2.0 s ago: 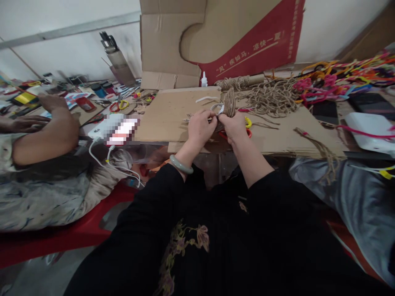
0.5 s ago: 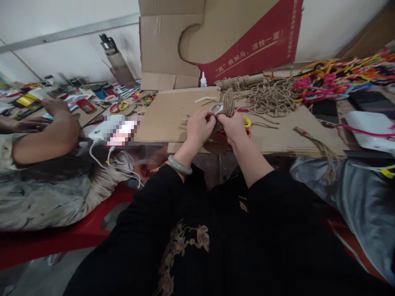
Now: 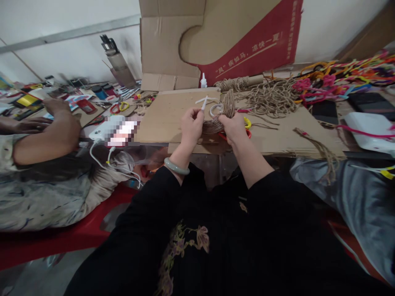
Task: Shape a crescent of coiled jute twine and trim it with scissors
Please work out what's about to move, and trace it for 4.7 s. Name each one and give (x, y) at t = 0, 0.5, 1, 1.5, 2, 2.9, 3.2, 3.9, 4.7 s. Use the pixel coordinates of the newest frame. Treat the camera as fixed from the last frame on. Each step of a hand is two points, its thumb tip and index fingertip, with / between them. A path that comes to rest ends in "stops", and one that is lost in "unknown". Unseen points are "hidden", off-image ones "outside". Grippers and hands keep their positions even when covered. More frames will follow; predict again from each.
jute twine crescent: (225, 115) (219, 124) (217, 119) (202, 122) (200, 129) (194, 124) (194, 114) (201, 91) (211, 105)
white tape backing strip: (204, 104) (169, 96) (176, 111) stops
left hand: (200, 111)/(203, 114) (171, 98)/(172, 101) (189, 110)/(185, 108) (196, 113)/(191, 115) (195, 118)/(193, 115) (193, 111)/(192, 109) (192, 101)/(191, 99) (199, 67)/(199, 73) (215, 81)/(214, 88)
right hand: (217, 114)/(216, 112) (216, 114)/(215, 113) (220, 110)/(221, 107) (234, 106)/(241, 90) (233, 118)/(229, 121) (214, 119)/(217, 126) (218, 100)/(218, 112) (216, 82)/(218, 98) (214, 85)/(218, 90)

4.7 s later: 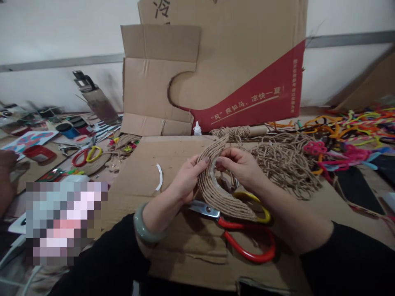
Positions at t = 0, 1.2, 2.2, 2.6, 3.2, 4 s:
jute twine crescent: (210, 189) (209, 190) (207, 189) (209, 192) (209, 200) (205, 189)
left hand: (215, 158)/(213, 159) (216, 162)/(213, 166) (210, 159)/(209, 160) (218, 167)/(213, 166) (217, 165)/(215, 170) (202, 155)/(196, 159)
right hand: (213, 160)/(219, 161) (224, 151)/(225, 158) (215, 166)/(218, 171) (217, 163)/(221, 166) (217, 161)/(222, 172) (237, 157)/(237, 159)

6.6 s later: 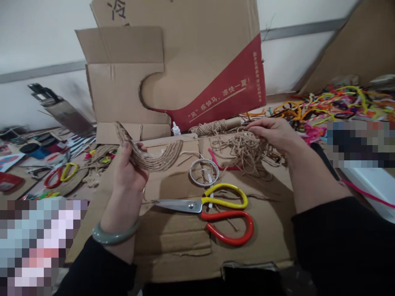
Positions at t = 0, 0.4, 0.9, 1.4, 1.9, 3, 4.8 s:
jute twine crescent: (148, 162) (157, 169) (170, 178) (175, 183) (172, 182) (174, 182) (162, 171)
red and yellow scissors: (209, 209) (209, 209) (209, 209) (209, 209) (209, 209) (209, 209) (244, 189)
tangle of loose jute twine: (248, 150) (244, 154) (262, 143) (246, 159) (247, 156) (249, 153) (249, 160)
left hand: (127, 140)/(132, 145) (138, 143)/(142, 145) (158, 146)/(158, 150) (164, 149)/(164, 152) (164, 150)/(163, 153) (164, 148)/(163, 153) (146, 142)/(148, 147)
right hand: (249, 129)/(245, 129) (248, 128)/(245, 128) (223, 146)/(223, 147) (234, 122)/(237, 123) (238, 137)/(239, 135) (257, 113)/(261, 111) (258, 207)/(253, 198)

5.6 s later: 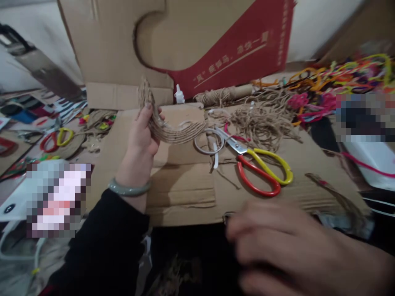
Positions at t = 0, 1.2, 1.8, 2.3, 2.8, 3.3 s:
jute twine crescent: (167, 134) (161, 113) (176, 131) (171, 134) (172, 134) (171, 159)
tangle of loose jute twine: (262, 125) (262, 125) (262, 125) (254, 130) (255, 129) (257, 127)
left hand: (147, 106)/(151, 109) (128, 63)/(134, 73) (163, 103)/(163, 108) (162, 102)/(161, 108) (158, 104)/(158, 108) (160, 117)/(161, 121)

